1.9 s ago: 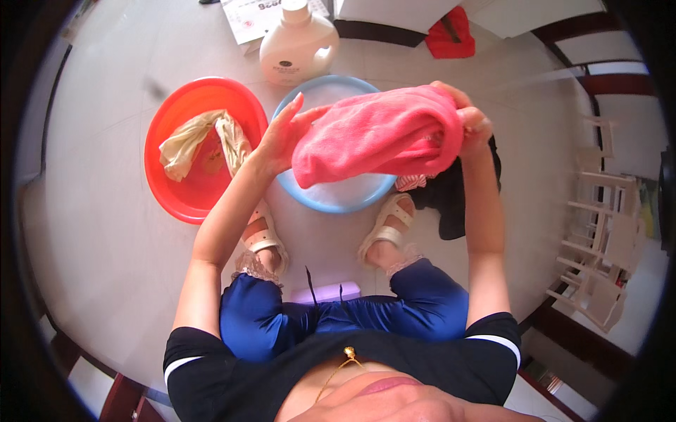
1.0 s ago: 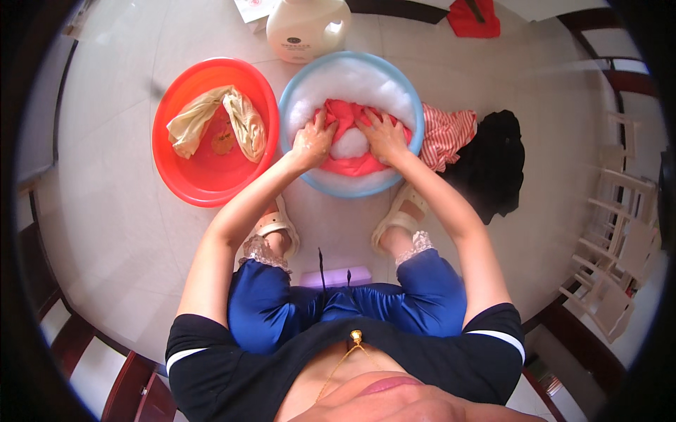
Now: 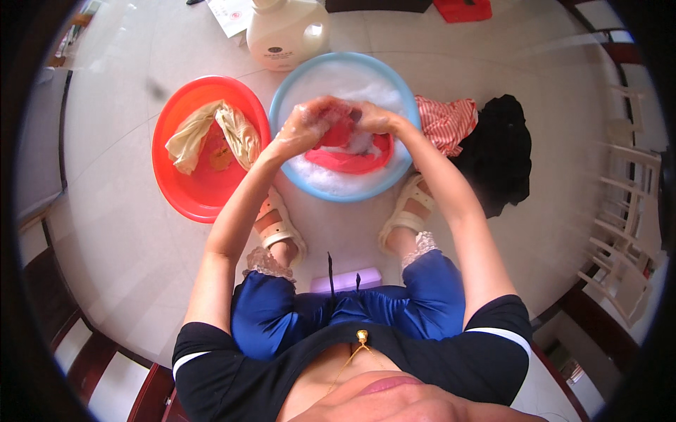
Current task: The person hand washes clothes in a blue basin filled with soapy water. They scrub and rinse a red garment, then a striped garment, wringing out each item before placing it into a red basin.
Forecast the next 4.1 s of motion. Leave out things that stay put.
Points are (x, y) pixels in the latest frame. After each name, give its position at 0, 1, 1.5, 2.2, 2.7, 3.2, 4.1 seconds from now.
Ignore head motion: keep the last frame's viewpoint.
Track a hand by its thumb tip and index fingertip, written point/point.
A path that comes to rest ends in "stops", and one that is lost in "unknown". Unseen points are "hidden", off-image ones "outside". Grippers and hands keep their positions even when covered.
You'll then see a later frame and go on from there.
red garment: (342, 135) (342, 119) (350, 160) (367, 122) (356, 121) (350, 148) (355, 137)
left hand: (336, 117)/(343, 106) (315, 125)/(324, 106) (323, 148)/(328, 143) (373, 138)/(374, 115) (381, 149)/(382, 144) (358, 122)/(352, 118) (346, 125)/(340, 120)
right hand: (354, 132)/(335, 112) (364, 121)/(362, 103) (369, 130)/(364, 122) (374, 102)/(351, 102) (359, 107)/(344, 111) (353, 114)/(344, 119) (360, 115)/(354, 117)

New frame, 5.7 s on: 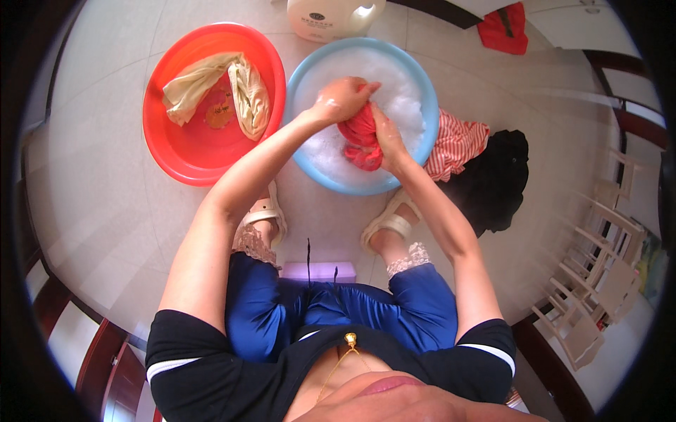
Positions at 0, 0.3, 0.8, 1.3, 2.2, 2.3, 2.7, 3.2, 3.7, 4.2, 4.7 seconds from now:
red garment: (360, 131) (359, 110) (369, 125) (381, 110) (363, 129) (363, 127) (356, 107) (367, 122) (376, 107) (375, 113) (370, 133)
left hand: (376, 87)/(360, 97) (344, 122)/(351, 99) (366, 126)/(362, 113) (394, 145)/(391, 144) (361, 99)/(352, 102) (358, 98)/(348, 100) (334, 124)/(347, 103) (357, 123)/(355, 100) (395, 155)/(388, 137) (392, 148)/(381, 146) (385, 124)/(373, 124)
right hand: (368, 106)/(357, 110) (368, 133)/(362, 105) (381, 101)/(364, 99) (375, 103)/(364, 91) (364, 104)/(356, 111) (363, 105)/(358, 111) (369, 133)/(367, 111) (376, 110)/(364, 112) (399, 79)/(363, 92) (376, 90)/(364, 106) (379, 98)/(364, 105)

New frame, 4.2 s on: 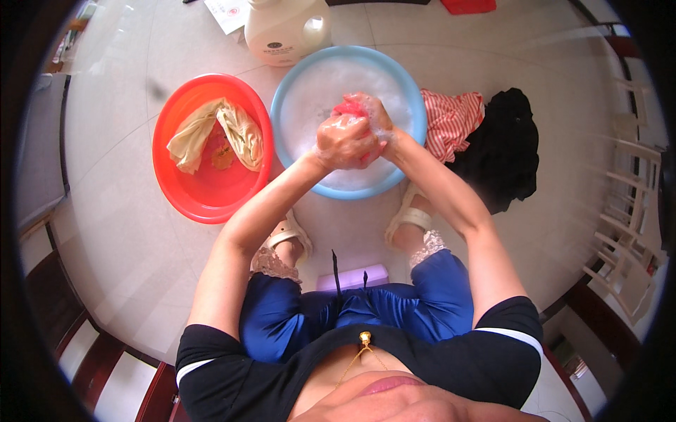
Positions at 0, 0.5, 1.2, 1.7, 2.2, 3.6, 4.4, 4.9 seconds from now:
red garment: (353, 114) (356, 134) (357, 127) (347, 125) (317, 108) (341, 128) (351, 126) (338, 118)
left hand: (379, 142)/(367, 143) (365, 122)/(354, 126) (334, 147)/(332, 90) (346, 140)/(352, 127) (270, 98)/(298, 76) (355, 127)/(346, 107) (377, 151)/(375, 142) (338, 117)/(319, 92)
right hand: (349, 92)/(342, 111) (356, 99)/(344, 110) (383, 139)/(356, 112) (375, 130)/(356, 114) (372, 135)/(354, 119) (355, 102)/(344, 104) (347, 101)/(343, 108) (353, 113)/(362, 101)

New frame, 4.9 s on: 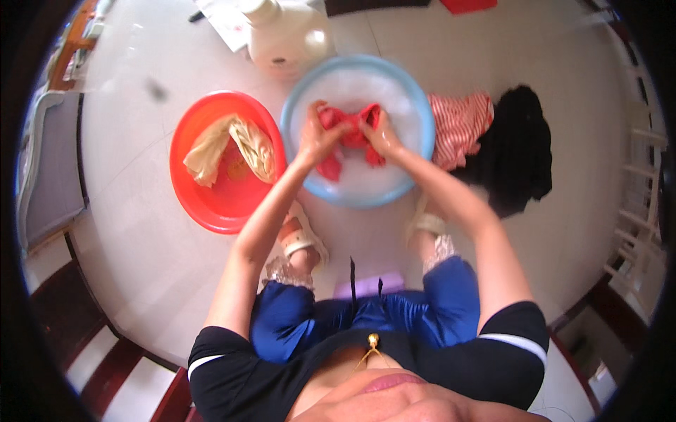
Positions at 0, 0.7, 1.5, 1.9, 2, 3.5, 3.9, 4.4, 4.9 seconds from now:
red garment: (349, 129) (353, 140) (353, 139) (366, 152) (362, 145) (359, 125) (362, 131) (368, 140) (360, 141)
left hand: (347, 128)/(328, 104) (366, 136)/(358, 123) (389, 146)/(382, 143) (379, 128)/(369, 133) (369, 120)/(362, 127) (381, 150)/(385, 134) (384, 144)/(383, 138) (350, 123)/(351, 121) (360, 156)/(357, 130)
right hand: (363, 122)/(371, 110) (365, 119)/(357, 127) (361, 118)/(350, 121) (361, 121)/(352, 126) (366, 118)/(359, 124) (370, 107)/(361, 113) (367, 112)/(368, 117) (374, 109)/(356, 120) (364, 142)/(358, 139)

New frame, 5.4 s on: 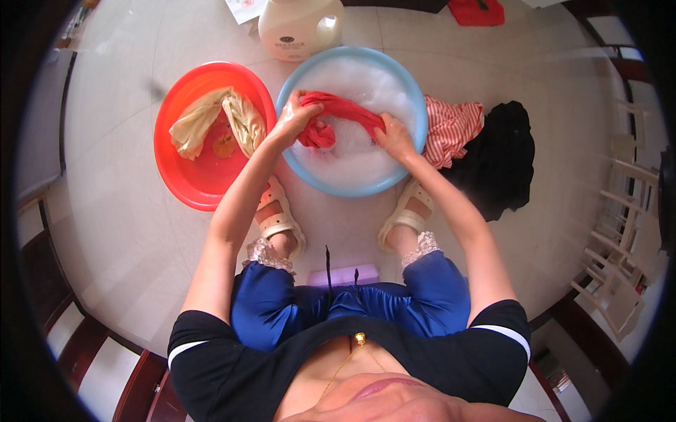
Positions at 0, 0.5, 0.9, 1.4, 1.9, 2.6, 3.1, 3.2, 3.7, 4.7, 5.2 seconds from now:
red garment: (341, 110) (335, 143) (358, 115) (354, 117) (357, 126) (351, 123) (348, 117) (348, 118) (358, 121) (346, 106) (350, 110)
left hand: (322, 105)/(320, 98) (333, 122)/(332, 115) (345, 120)/(337, 102) (367, 142)/(369, 133) (358, 116)/(355, 118) (344, 122)/(341, 114) (377, 139)/(370, 136) (376, 140)/(369, 138) (373, 137)/(357, 128) (335, 122)/(336, 103) (350, 119)/(353, 105)
right hand: (374, 134)/(376, 120) (371, 138)/(370, 132) (377, 94)/(360, 94) (359, 100)/(356, 100) (357, 112)/(357, 109) (360, 117)/(355, 120) (355, 87)/(347, 100) (354, 88)/(349, 103) (359, 89)/(363, 98) (368, 150)/(365, 133) (374, 125)/(368, 118)

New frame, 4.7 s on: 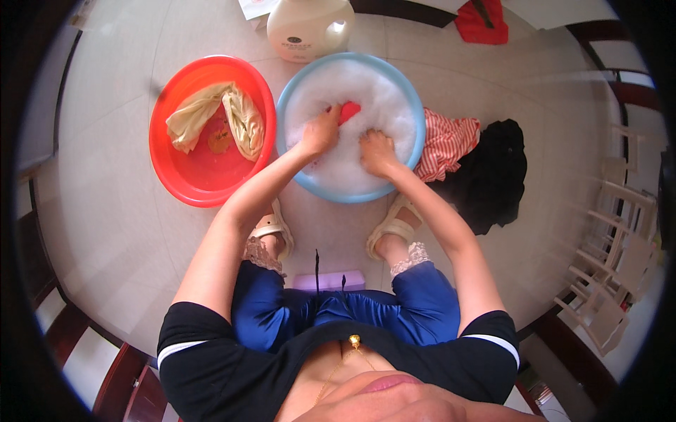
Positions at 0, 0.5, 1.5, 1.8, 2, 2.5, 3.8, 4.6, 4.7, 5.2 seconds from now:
red garment: (348, 112) (352, 116) (355, 117) (360, 122) (339, 127) (333, 135) (346, 78) (340, 129) (339, 126) (339, 120)
left hand: (336, 126)/(338, 107) (352, 124)/(356, 111) (350, 101)/(355, 56) (371, 121)/(360, 98) (339, 128)/(338, 112) (317, 142)/(322, 134) (296, 43)/(310, 33) (321, 92)/(355, 98) (325, 96)/(356, 97) (374, 139)/(383, 110)
right hand: (366, 157)/(364, 140) (375, 133)/(369, 126) (361, 97)/(360, 71) (366, 107)/(367, 89) (363, 123)/(359, 111) (361, 154)/(352, 143) (368, 122)/(370, 91) (312, 159)/(297, 147) (311, 151)/(299, 137) (340, 128)/(322, 90)

